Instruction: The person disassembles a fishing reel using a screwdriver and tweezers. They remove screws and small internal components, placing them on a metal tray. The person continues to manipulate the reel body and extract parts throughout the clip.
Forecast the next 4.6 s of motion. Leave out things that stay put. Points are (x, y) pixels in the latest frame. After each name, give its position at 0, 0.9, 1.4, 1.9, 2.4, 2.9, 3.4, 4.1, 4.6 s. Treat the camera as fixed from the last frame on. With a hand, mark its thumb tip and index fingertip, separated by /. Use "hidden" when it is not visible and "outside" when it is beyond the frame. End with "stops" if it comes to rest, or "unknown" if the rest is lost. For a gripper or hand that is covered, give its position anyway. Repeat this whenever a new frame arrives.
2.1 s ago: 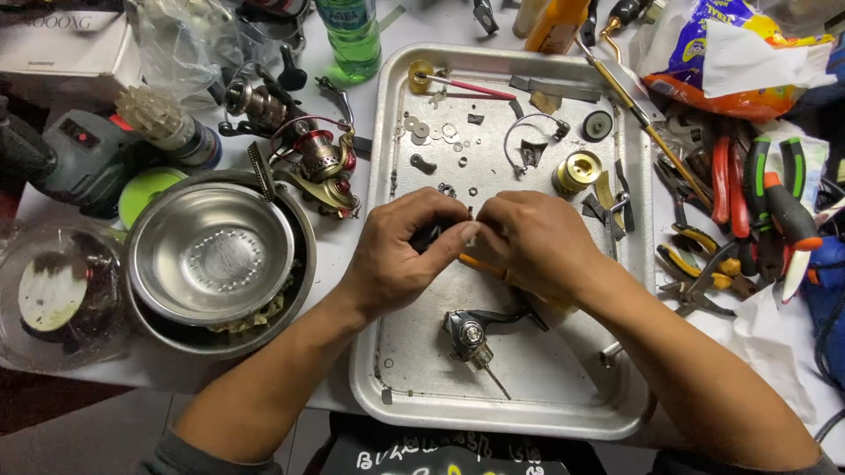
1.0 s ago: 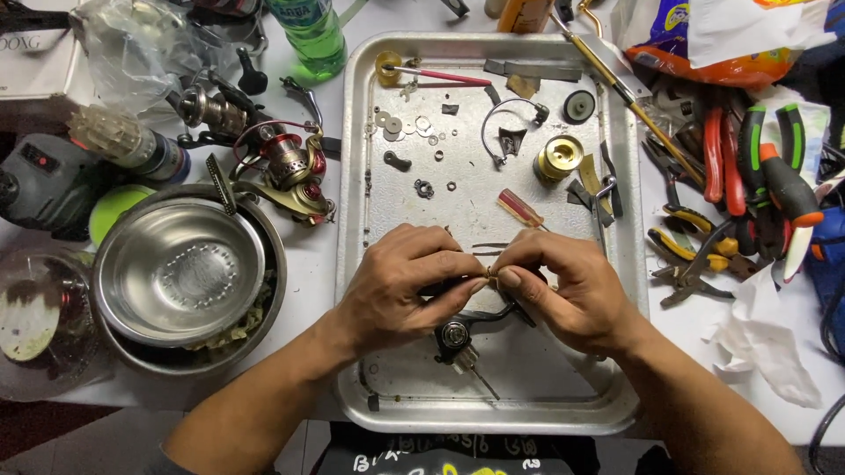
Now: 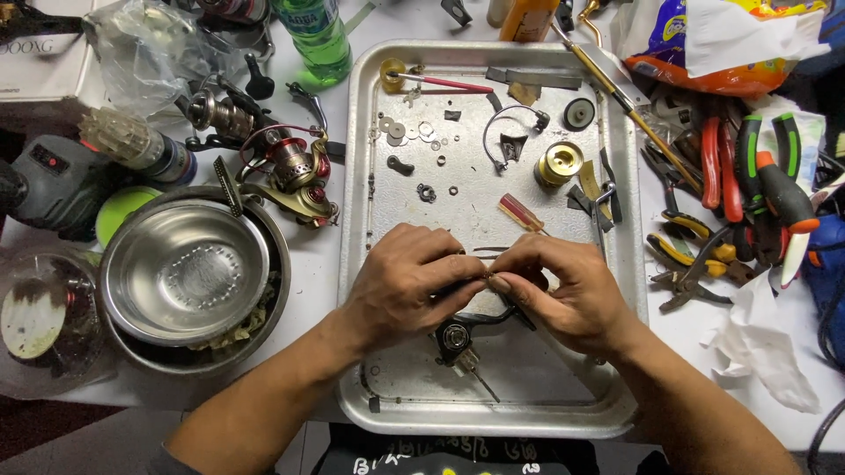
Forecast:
black fishing reel rotor: (442, 288) (426, 259) (417, 242) (405, 223) (403, 221) (408, 243) (434, 275) (410, 234) (446, 268)
metal tweezers: (490, 252) (490, 252) (490, 252) (490, 252) (490, 252) (490, 252) (490, 252) (490, 252) (525, 241)
left hand: (484, 281)/(485, 271) (488, 303)/(474, 273) (459, 249)/(445, 225) (443, 228)/(430, 197) (437, 225)/(423, 180) (447, 260)/(413, 172) (472, 297)/(454, 212) (434, 240)/(426, 176) (469, 296)/(476, 210)
right hand: (498, 273)/(491, 271) (490, 289)/(491, 292) (472, 54)/(480, 58) (466, 65)/(478, 50) (457, 60)/(476, 60) (463, 89)/(469, 82) (533, 237)/(521, 224) (557, 230)/(550, 210) (528, 247)/(530, 239)

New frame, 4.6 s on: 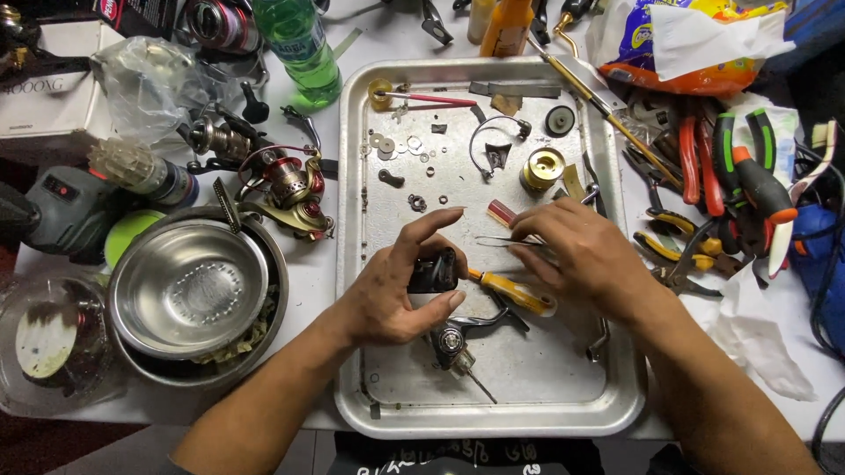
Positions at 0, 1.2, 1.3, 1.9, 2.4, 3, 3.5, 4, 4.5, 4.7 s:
black fishing reel rotor: (432, 272) (443, 289) (443, 289) (447, 293) (446, 292) (422, 268) (425, 261) (430, 258) (408, 221) (403, 221)
metal tweezers: (507, 243) (492, 275) (491, 277) (491, 280) (502, 277) (510, 240) (497, 252) stops
left hand: (456, 298)/(456, 215) (472, 307)/(485, 219) (471, 309)/(481, 224) (476, 303)/(489, 267) (471, 308)/(487, 276) (452, 297)/(457, 221) (457, 294)/(462, 218) (457, 299)/(460, 212) (429, 237)/(418, 182) (400, 220)/(409, 178)
right hand: (514, 249)/(516, 241) (492, 277)/(486, 269) (493, 277)/(487, 271) (492, 279)/(488, 273) (496, 276)/(489, 273) (511, 245)/(510, 232) (509, 258)/(508, 240) (512, 249)/(515, 246) (503, 281)/(510, 273) (503, 292)/(507, 274)

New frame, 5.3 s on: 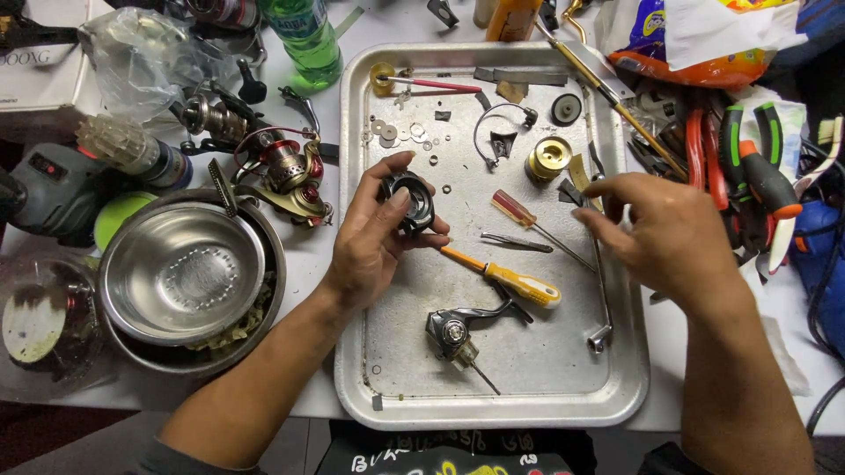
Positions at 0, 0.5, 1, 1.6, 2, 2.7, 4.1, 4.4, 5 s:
black fishing reel rotor: (409, 203) (438, 236) (436, 239) (438, 244) (437, 240) (438, 231) (429, 222) (417, 224) (416, 219)
red-handled screwdriver: (536, 228) (542, 222) (586, 247) (532, 284) (526, 278) (512, 274) (508, 256) (473, 244) (466, 235)
left hand: (404, 196)/(410, 156) (426, 246)/(446, 200) (417, 223)/(445, 203) (418, 240)/(450, 213) (419, 240)/(445, 206) (423, 247)/(440, 201) (425, 235)/(428, 188) (424, 238)/(427, 185) (438, 247)/(425, 184)
right hand: (577, 218)/(589, 193) (537, 233)/(550, 219) (594, 267)/(594, 259) (528, 306)/(518, 282) (524, 296)/(517, 275) (509, 290)/(514, 269) (504, 261)/(501, 249) (506, 263)/(479, 248) (492, 264)/(465, 237)

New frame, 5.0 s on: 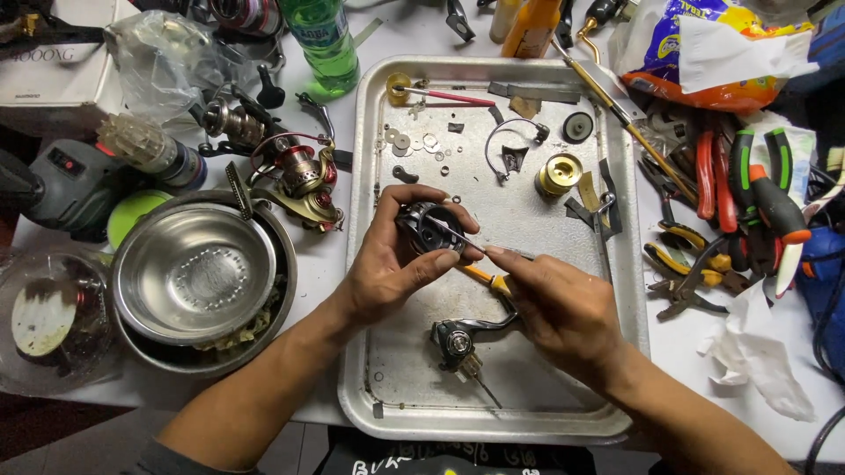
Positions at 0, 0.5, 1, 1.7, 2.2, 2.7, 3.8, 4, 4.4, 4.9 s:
black fishing reel rotor: (430, 230) (430, 229) (434, 235) (434, 238) (435, 234) (432, 229) (444, 251) (449, 258) (444, 252) (443, 259)
red-handled screwdriver: (481, 248) (481, 245) (495, 249) (492, 254) (486, 257) (489, 248) (504, 274) (505, 282) stops
left hand: (452, 258)/(441, 195) (451, 258)/(446, 199) (418, 231)/(446, 195) (428, 247)/(448, 208) (440, 252)/(446, 206) (461, 263)/(435, 194) (471, 260)/(465, 222) (467, 262)/(463, 233) (463, 254)/(450, 233) (461, 266)/(459, 238)
right hand: (505, 278)/(479, 250) (516, 271)/(494, 249) (540, 272)/(507, 254) (517, 286)/(504, 256) (515, 286)/(500, 261) (521, 283)/(505, 248) (538, 311)/(516, 268) (554, 310)/(517, 281) (538, 314)/(510, 275) (541, 309)/(508, 277)

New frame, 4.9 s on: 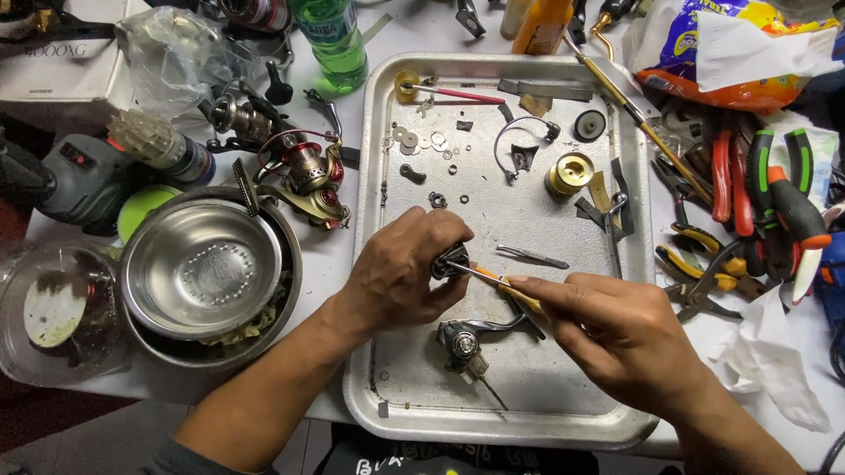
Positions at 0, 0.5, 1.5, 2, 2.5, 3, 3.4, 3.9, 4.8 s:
black fishing reel rotor: (449, 260) (447, 256) (447, 253) (443, 263) (440, 283) (442, 299) (445, 297) (455, 287) (440, 270)
red-handled screwdriver: (506, 285) (500, 282) (499, 281) (506, 279) (517, 268) (526, 276) (530, 286) (521, 298) (513, 281)
left hand: (467, 267)/(465, 239) (471, 263)/(460, 236) (471, 253)/(455, 234) (473, 290)/(467, 242) (460, 324)/(474, 279) (449, 341)/(481, 290) (450, 335)/(477, 294) (463, 315)/(477, 270) (458, 295)/(472, 256)
right hand: (548, 313)/(515, 280) (538, 318)/(513, 279) (536, 321)/(513, 281) (550, 312)/(521, 275) (560, 295)/(529, 264) (560, 296)/(536, 269) (569, 302)/(541, 280) (569, 326)/(531, 295) (556, 308)/(524, 277)

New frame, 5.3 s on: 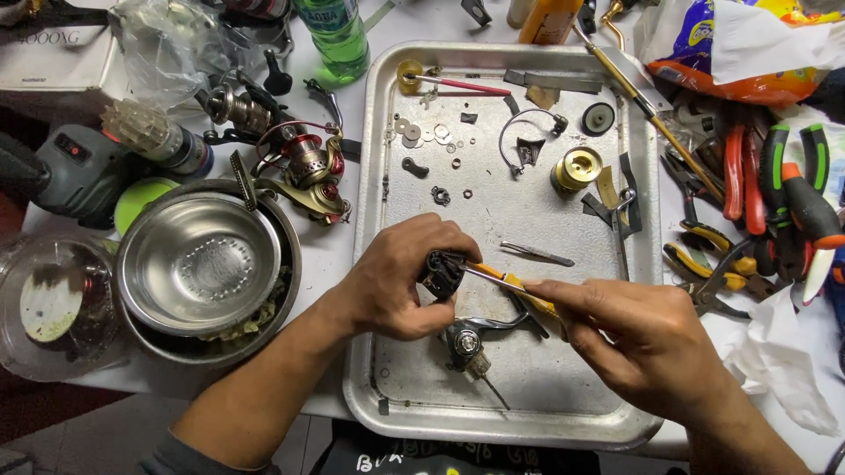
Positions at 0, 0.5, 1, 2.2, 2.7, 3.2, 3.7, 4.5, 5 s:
right hand: (572, 316)/(534, 287) (551, 322)/(518, 288) (554, 316)/(523, 286) (553, 308)/(518, 285) (556, 305)/(523, 284) (544, 311)/(521, 288) (562, 313)/(527, 295) (546, 311)/(517, 297) (546, 311)/(521, 290)

